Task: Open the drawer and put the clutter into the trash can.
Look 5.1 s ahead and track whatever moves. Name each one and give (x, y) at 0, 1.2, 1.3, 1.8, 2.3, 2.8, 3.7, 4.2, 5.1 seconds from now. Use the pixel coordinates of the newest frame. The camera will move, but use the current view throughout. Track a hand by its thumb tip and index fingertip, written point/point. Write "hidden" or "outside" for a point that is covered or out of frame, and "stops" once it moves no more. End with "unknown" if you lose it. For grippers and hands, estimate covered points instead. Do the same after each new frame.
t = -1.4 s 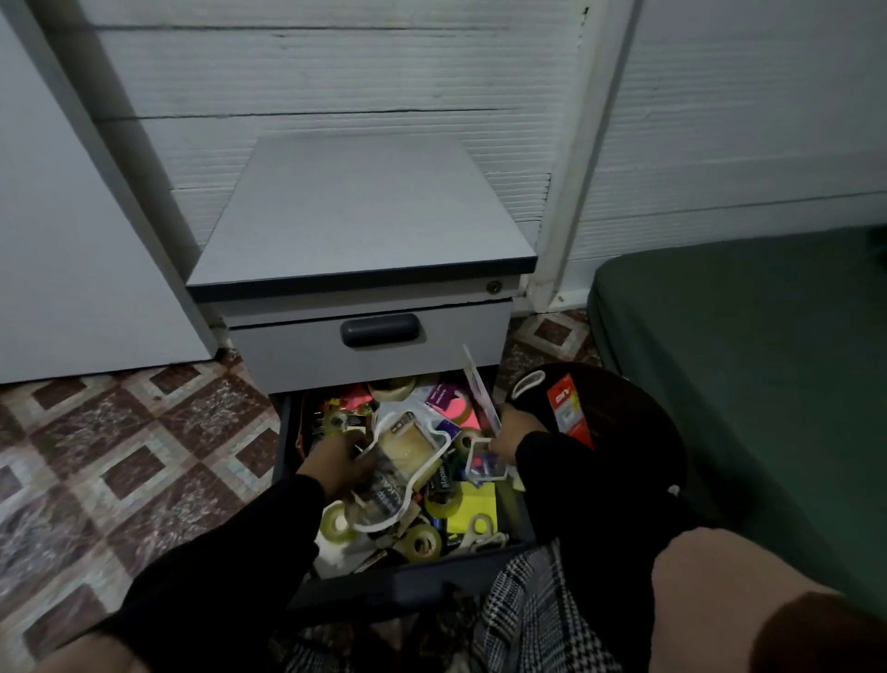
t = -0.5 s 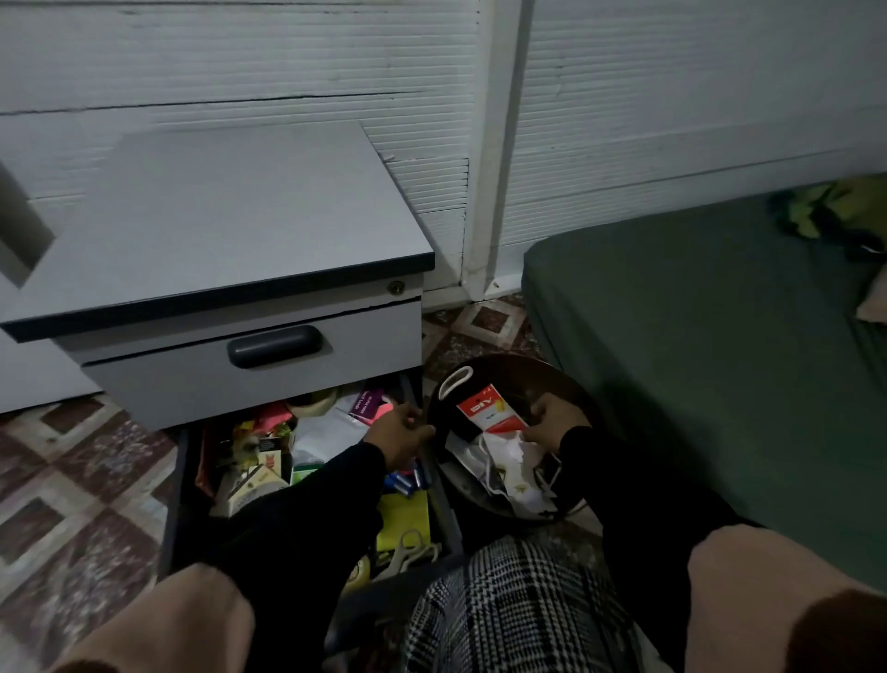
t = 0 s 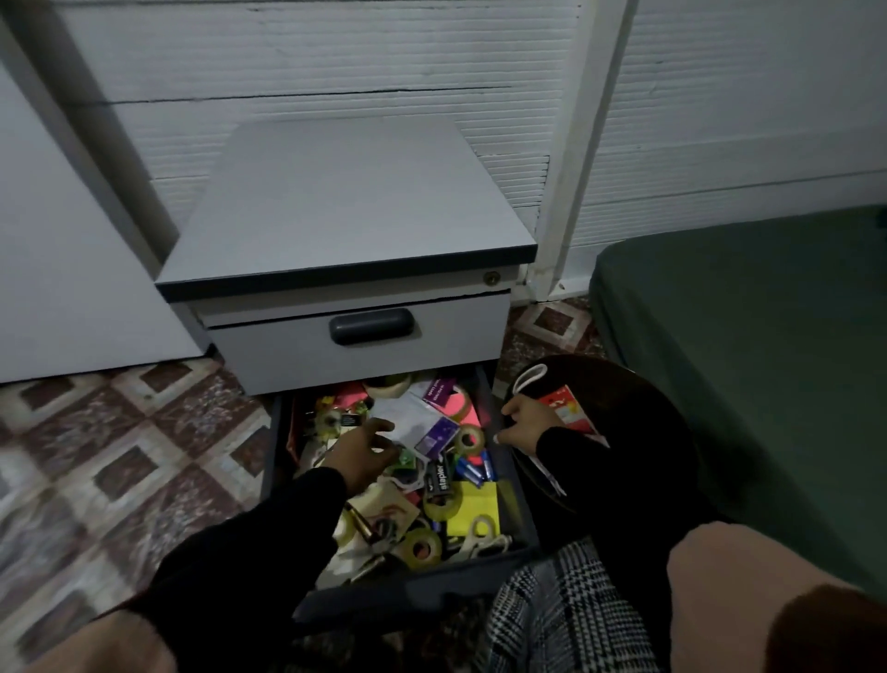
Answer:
white face mask: (403, 419) (400, 426) (401, 425) (409, 410) (435, 406) (506, 396) (558, 435) stops
cream blister card packaging: (384, 511) (372, 505) (373, 504) (368, 506) (352, 494) (389, 447) (557, 467) hidden hidden
left hand: (396, 447)/(390, 429) (341, 474)/(333, 434) (339, 475)/(328, 445) (334, 469)/(327, 461) (320, 467)/(314, 455) (364, 430)/(350, 417) (491, 415)/(470, 396) (393, 440)/(376, 422) (358, 462)/(329, 447)
right hand: (498, 436)/(505, 416) (414, 484)/(397, 433) (413, 477)/(397, 438) (434, 437)/(408, 404) (463, 417)/(448, 398) (536, 413)/(524, 412) (630, 422)/(639, 390) (518, 421)/(521, 402) (420, 465)/(409, 437)

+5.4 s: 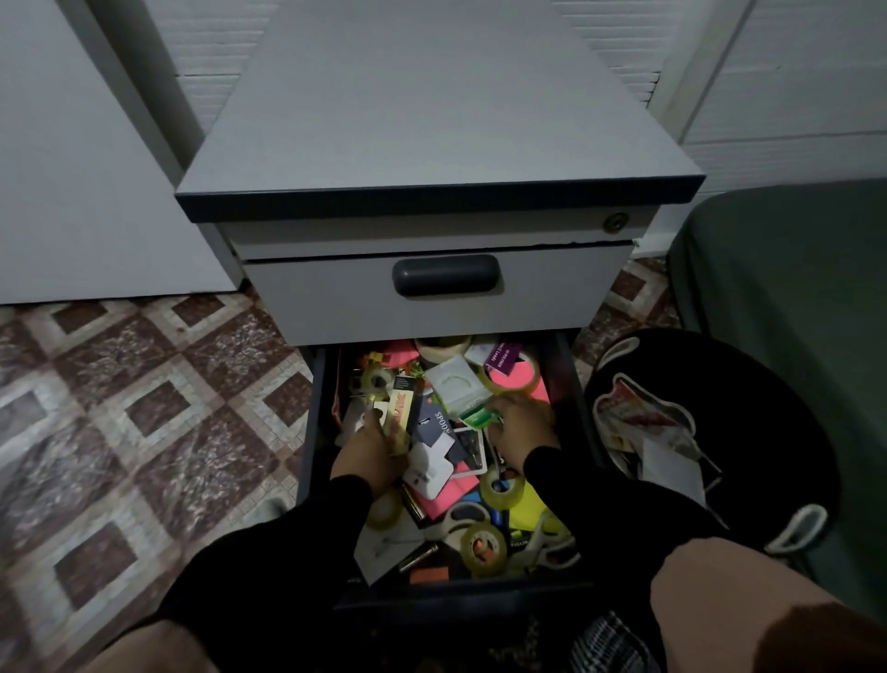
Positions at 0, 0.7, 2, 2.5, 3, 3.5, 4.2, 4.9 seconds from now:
bunch of battery cards and white packaging: (467, 400) (482, 435) (466, 470) (474, 467) (522, 475) (596, 449) (667, 469) (667, 469)
narrow yellow box with red lettering: (398, 418) (431, 447) (435, 438) (434, 432) (437, 446) (537, 441) (667, 456) hidden
left hand: (401, 453)/(377, 414) (429, 479)/(412, 461) (435, 497)/(413, 450) (427, 480)/(414, 445) (438, 482)/(418, 475) (534, 484)/(506, 468) (650, 442)/(626, 440) (435, 446)/(428, 433)
right hand: (494, 420)/(484, 402) (500, 430)/(515, 430) (465, 453)/(484, 411) (478, 452)/(490, 426) (529, 461)/(529, 445) (633, 440)/(626, 419) (759, 426)/(768, 395) (566, 403)/(572, 390)

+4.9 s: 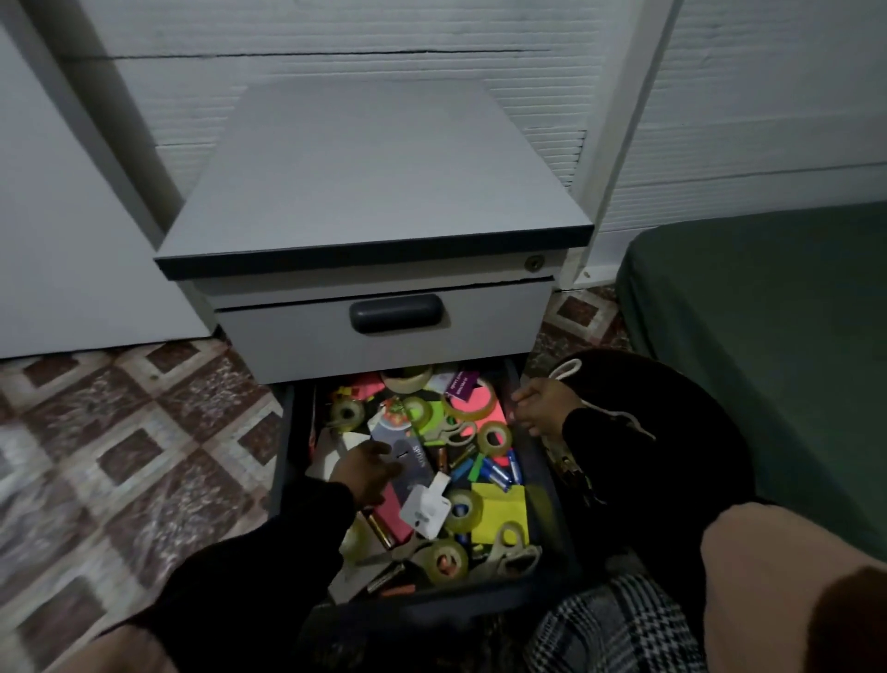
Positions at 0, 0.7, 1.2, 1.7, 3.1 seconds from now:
purple and white pencil lead pack: (460, 384) (457, 386) (452, 406) (414, 489) (523, 421)
grey-blue packaging card: (402, 451) (408, 450) (383, 470) (359, 500) (461, 447)
left hand: (397, 469)/(391, 458) (399, 461)/(404, 457) (374, 475)/(374, 469) (348, 487)/(345, 485) (458, 446)/(454, 438)
right hand: (513, 420)/(516, 408) (473, 389)/(459, 388) (450, 418)/(459, 418) (432, 501)/(428, 504) (555, 462)/(560, 453)

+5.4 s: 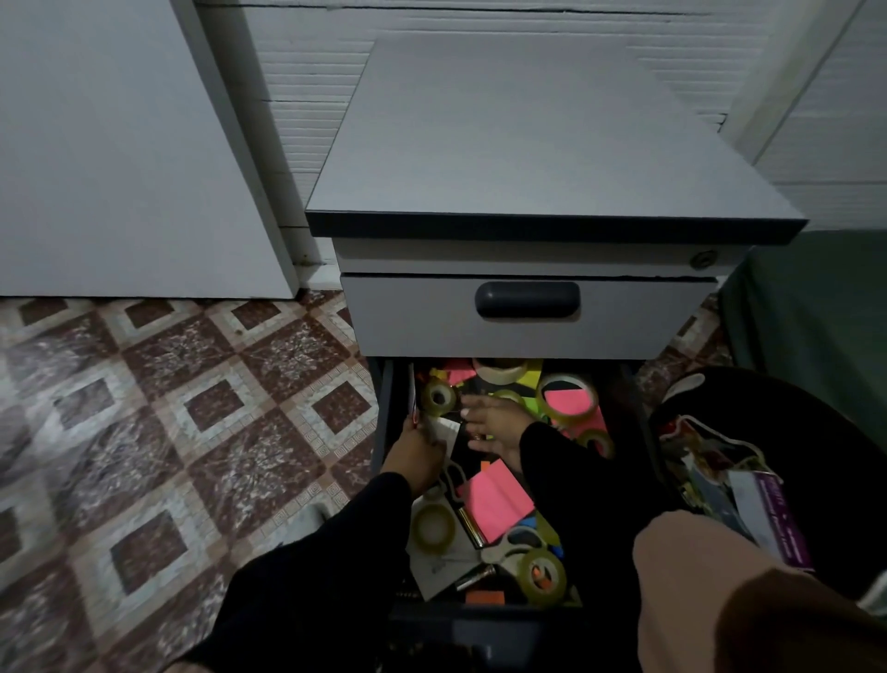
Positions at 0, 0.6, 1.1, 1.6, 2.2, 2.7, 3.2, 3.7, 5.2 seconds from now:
red and white package: (413, 395) (418, 396) (432, 402) (605, 416) (736, 456) (744, 386) stops
clear plastic blister shell: (464, 412) (514, 425) (588, 442) (743, 464) (882, 495) (860, 542) hidden hidden hidden
dark trash can with white handles: (769, 479) (769, 479) (769, 479) (769, 479) (769, 479) (769, 479) (765, 483) (769, 442) (781, 393)
left hand: (433, 440)/(417, 414) (422, 434)/(423, 408) (464, 472)/(457, 449) (650, 510)/(650, 508) (793, 516)/(775, 473) (718, 528)/(715, 509) (688, 519)/(678, 510) (704, 467)/(696, 453) (501, 493)/(500, 437)
right hand: (460, 411)/(457, 402) (558, 433)/(555, 431) (646, 436)/(652, 425) (807, 465)/(831, 461) outside outside (882, 613)/(848, 583) (854, 541)/(843, 530) (687, 471)/(676, 462)

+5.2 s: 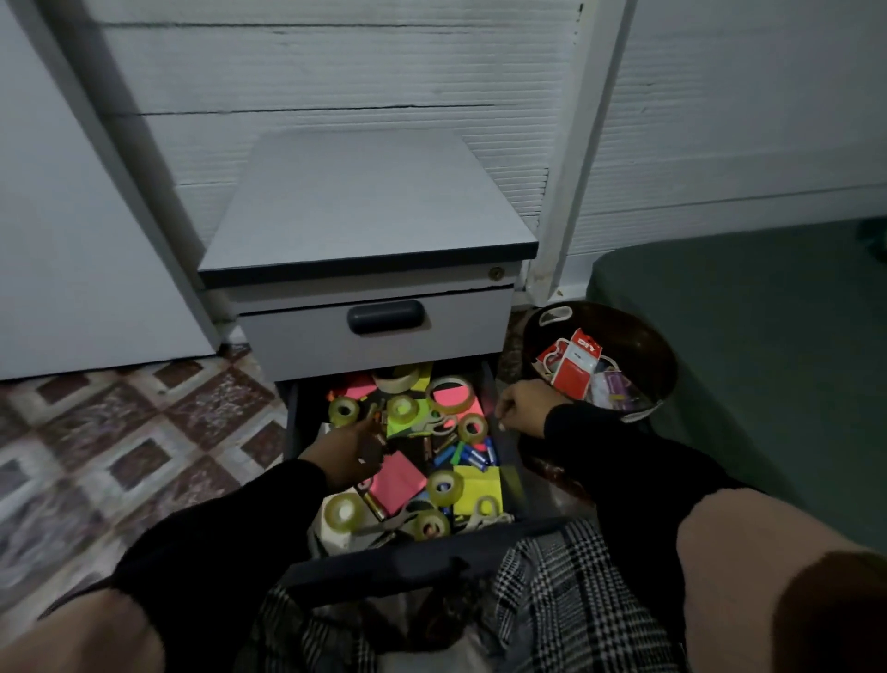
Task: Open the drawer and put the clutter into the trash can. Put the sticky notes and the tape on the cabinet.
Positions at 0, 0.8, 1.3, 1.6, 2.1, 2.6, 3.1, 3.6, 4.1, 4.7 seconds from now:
larger cream sticky note pad: (346, 527) (346, 527) (350, 531) (354, 531) (383, 470) (416, 488) (415, 493) (432, 480) (435, 479) (448, 454)
smaller cream sticky note pad: (334, 444) (334, 444) (334, 444) (334, 444) (334, 444) (334, 444) (350, 444) (360, 446) (356, 460) (356, 443)
left hand: (380, 461)/(380, 423) (330, 492)/(328, 470) (337, 486)/(332, 482) (335, 484)/(333, 481) (382, 446)/(372, 445) (342, 465)/(342, 451) (340, 466)/(335, 449) (345, 457)/(341, 425) (336, 456)/(325, 431) (328, 437)/(323, 425)
right hand: (504, 417)/(502, 415) (464, 470)/(464, 459) (460, 478)/(460, 463) (459, 478)/(460, 464) (462, 467)/(465, 457) (461, 442)/(458, 443) (432, 493)/(431, 466) (450, 475)/(456, 462) (455, 461)/(467, 457) (469, 441)/(469, 440)

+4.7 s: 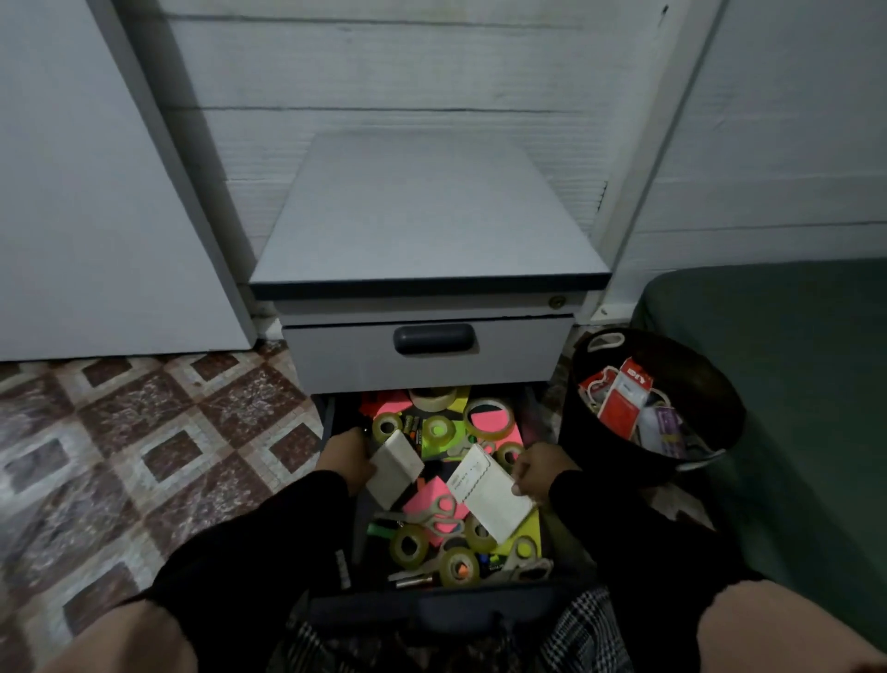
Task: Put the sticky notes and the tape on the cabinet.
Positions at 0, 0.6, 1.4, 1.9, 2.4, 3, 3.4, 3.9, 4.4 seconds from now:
larger cream sticky note pad: (491, 493) (516, 339) (514, 223) (518, 193) stops
smaller cream sticky note pad: (392, 469) (427, 319) (466, 211) (472, 189) stops
left hand: (365, 460)/(360, 445) (398, 332)/(384, 320) (469, 240)/(463, 221) (475, 210)/(469, 194) (477, 209)/(470, 205) (473, 252)/(469, 223) (446, 322)/(442, 291) (410, 458)/(411, 424) (397, 497)/(400, 477)
right hand: (514, 481)/(513, 478) (554, 346)/(560, 342) (532, 229)/(521, 225) (530, 200)/(525, 193) (521, 197)/(518, 195) (515, 237)/(509, 222) (517, 295)/(505, 297) (506, 420)/(496, 419) (506, 499)/(499, 485)

